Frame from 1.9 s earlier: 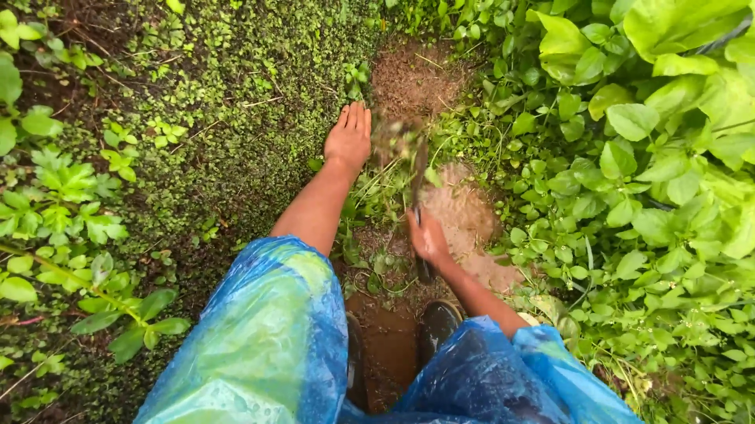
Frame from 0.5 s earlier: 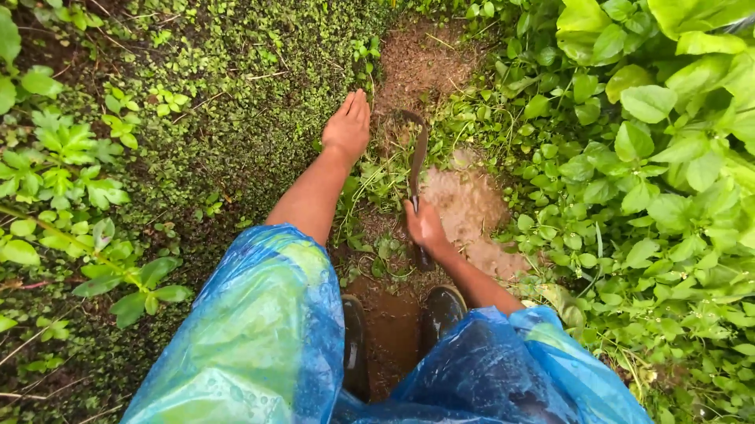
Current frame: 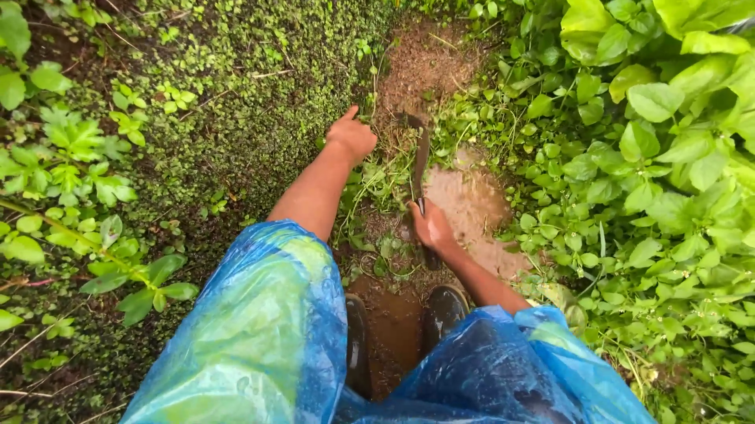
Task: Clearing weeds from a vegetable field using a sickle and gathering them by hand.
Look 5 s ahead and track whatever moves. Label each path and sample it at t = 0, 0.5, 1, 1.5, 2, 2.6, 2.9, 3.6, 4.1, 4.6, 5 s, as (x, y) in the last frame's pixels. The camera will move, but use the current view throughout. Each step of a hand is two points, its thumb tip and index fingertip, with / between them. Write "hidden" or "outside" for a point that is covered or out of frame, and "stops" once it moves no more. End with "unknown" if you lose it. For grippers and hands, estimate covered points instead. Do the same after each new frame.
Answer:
curved sickle with dark handle: (419, 184) (417, 191) (420, 185) (425, 187) (438, 185) (462, 189) (506, 179) (466, 187) (461, 187) (457, 175) (456, 175)
bunch of cut green weeds: (383, 185) (383, 185) (383, 185) (383, 185) (383, 185) (404, 179) (412, 177) (427, 160) (428, 154) (420, 153) (413, 156)
left hand: (345, 153)/(349, 157) (352, 156)/(353, 162) (352, 158)/(350, 162) (356, 157)/(352, 162) (358, 163)/(354, 163) (402, 163)/(399, 137) (427, 163)/(441, 147) (423, 160)/(441, 147) (415, 155)/(421, 156) (407, 149)/(419, 145) (402, 152)/(410, 150)
right hand: (404, 202)/(407, 217) (407, 208)/(411, 220) (411, 201)/(413, 216) (413, 209)/(420, 217) (423, 200)/(422, 215) (446, 208)/(449, 218) (489, 185)/(488, 196) (449, 193)/(446, 201) (448, 191)/(444, 202) (444, 181)/(439, 193) (441, 182)/(438, 194)

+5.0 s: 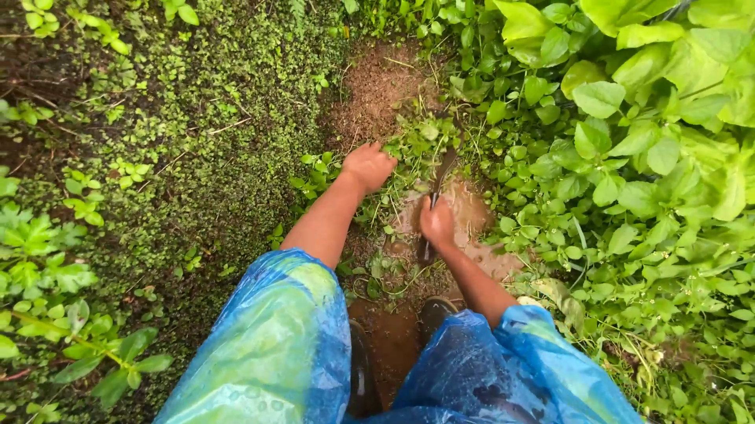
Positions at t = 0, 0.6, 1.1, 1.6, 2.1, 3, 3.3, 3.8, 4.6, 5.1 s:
curved sickle with dark handle: (436, 186) (439, 175) (431, 175) (440, 208) (451, 222) (524, 216) (508, 210) (479, 189) (471, 218) (498, 226)
bunch of cut green weeds: (389, 177) (387, 178) (381, 178) (401, 175) (370, 171) stops
left hand: (380, 173)/(387, 169) (358, 171)/(347, 175) (360, 162)/(365, 151) (380, 166)/(403, 136) (410, 173)/(428, 149) (435, 189)/(458, 173) (437, 190)/(457, 171) (413, 177)/(437, 164) (474, 197)/(496, 169) (472, 183)/(492, 140)
right hand: (423, 195)/(422, 207) (421, 190)/(427, 201) (415, 183)/(417, 195) (423, 224)/(427, 234) (439, 246)/(446, 253) (507, 214)/(509, 230) (496, 210)/(488, 232) (467, 197)/(462, 210) (460, 222)/(455, 235) (485, 226)/(478, 250)

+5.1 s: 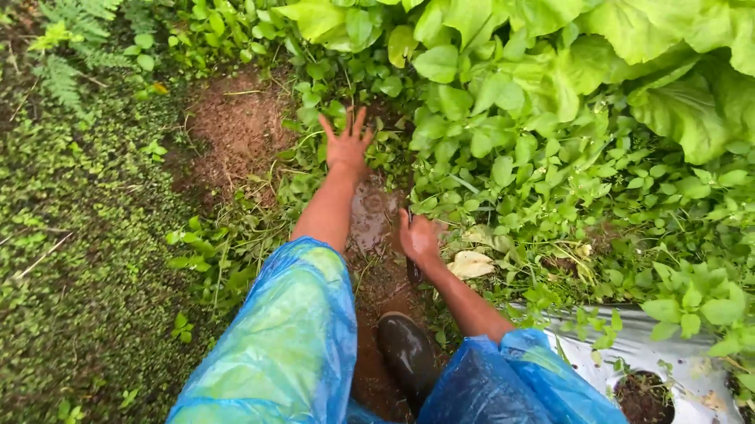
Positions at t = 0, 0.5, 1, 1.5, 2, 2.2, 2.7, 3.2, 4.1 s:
curved sickle with dark handle: (409, 206) (397, 197) (386, 190) (399, 182) (388, 209) (386, 203) (385, 198) (373, 197) (369, 181)
bunch of cut green weeds: (277, 200) (269, 198) (279, 196) (285, 185) (288, 189) (287, 191) (282, 189) (283, 191) (284, 182)
left hand: (369, 177)/(368, 130) (331, 166)/(327, 156) (343, 175)/(335, 185) (346, 177)/(335, 186) (339, 181)/(330, 191) (337, 184)/(326, 194) (324, 189)/(317, 199) (321, 192)/(318, 198) (323, 182)/(309, 168)
right hand: (397, 212)/(404, 235) (387, 207)/(389, 229) (373, 201)/(383, 209) (380, 197)/(392, 204) (372, 214)/(379, 225) (375, 212)/(375, 229) (371, 213)/(373, 224) (362, 205)/(362, 221) (357, 191)/(362, 205)

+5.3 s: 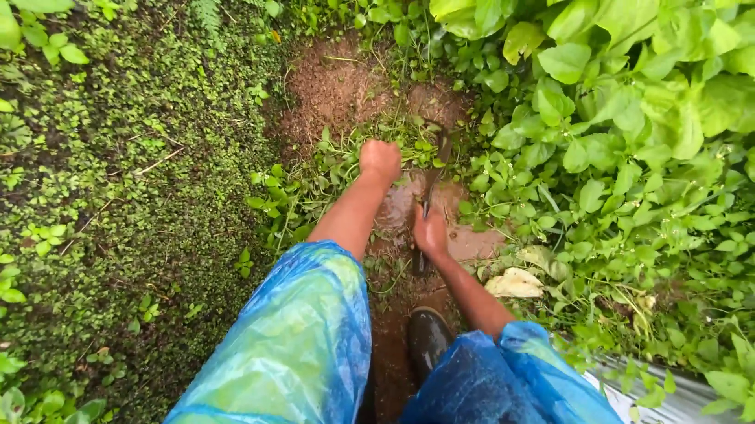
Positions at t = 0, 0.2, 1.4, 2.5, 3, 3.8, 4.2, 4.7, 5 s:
curved sickle with dark handle: (427, 198) (432, 175) (430, 195) (428, 164) (412, 173) (406, 209) (419, 180) (488, 159) (479, 167)
bunch of cut green weeds: (352, 157) (352, 157) (351, 160) (338, 160) (338, 161) (334, 168) (339, 167) (346, 165) (346, 165)
left hand: (388, 165)/(378, 168) (389, 165)/(378, 169) (386, 169)/(374, 175) (375, 166)/(372, 163) (375, 169)/(371, 168) (361, 169)/(367, 160) (362, 173)/(367, 164) (417, 177)/(424, 140) (426, 167)/(426, 142)
right hand: (413, 203)/(414, 218) (423, 188)/(419, 203) (415, 207)/(415, 219) (411, 180)/(412, 194) (401, 189)/(400, 202) (395, 216)/(396, 231) (406, 200)/(408, 211) (476, 190)/(493, 198) (464, 192)/(474, 208)

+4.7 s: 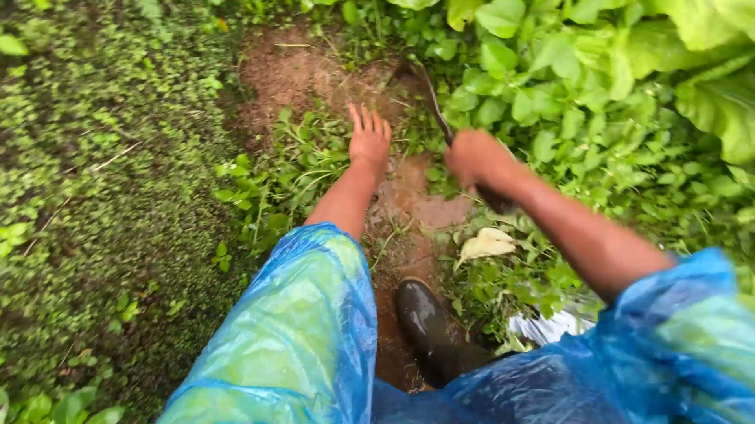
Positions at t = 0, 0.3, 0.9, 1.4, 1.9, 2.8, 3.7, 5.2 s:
curved sickle with dark handle: (447, 132) (439, 141) (448, 180) (428, 190) (427, 188) (420, 183) (420, 192) (376, 208)
bunch of cut green weeds: (310, 159) (310, 159) (310, 159) (307, 153) (303, 153) (294, 160) (309, 160) (314, 174)
left hand: (384, 160)/(385, 124) (390, 150)/(388, 125) (384, 145)/(378, 136) (368, 145)/(360, 143) (355, 153)/(347, 146) (331, 151)/(322, 150) (333, 156)/(321, 139) (339, 168)/(306, 140)
right hand: (440, 163)/(456, 169) (429, 166)/(441, 181) (438, 183)/(433, 197) (415, 193)/(412, 207) (412, 193)/(414, 204) (410, 192)/(406, 206) (404, 201)/(397, 220) (370, 216)/(369, 233)

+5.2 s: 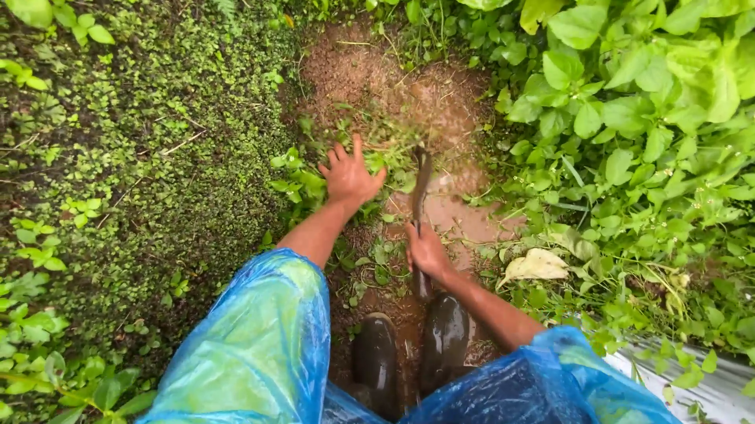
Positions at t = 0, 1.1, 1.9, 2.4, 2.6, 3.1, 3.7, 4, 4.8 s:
curved sickle with dark handle: (418, 212) (448, 149) (430, 199) (428, 203) (423, 163) (417, 159) (409, 154) (414, 189) (398, 182)
bunch of cut green weeds: (360, 171) (375, 190) (379, 189) (382, 209) (383, 214) (378, 208) (372, 207) stops
left hand: (385, 168)/(355, 136) (395, 182)/(372, 150) (392, 168)/(374, 158) (381, 185)/(368, 170) (383, 196)/(371, 176) (363, 188)/(352, 171) (337, 186)/(328, 164) (331, 188)/(325, 173) (325, 200)/(325, 197)
right hand: (410, 219)/(408, 237) (436, 178)/(443, 179) (421, 217)/(431, 224) (423, 234)/(431, 233) (414, 198)/(420, 197) (412, 190)/(418, 189) (407, 193)/(410, 194) (416, 213)/(420, 223) (402, 223)/(405, 215)

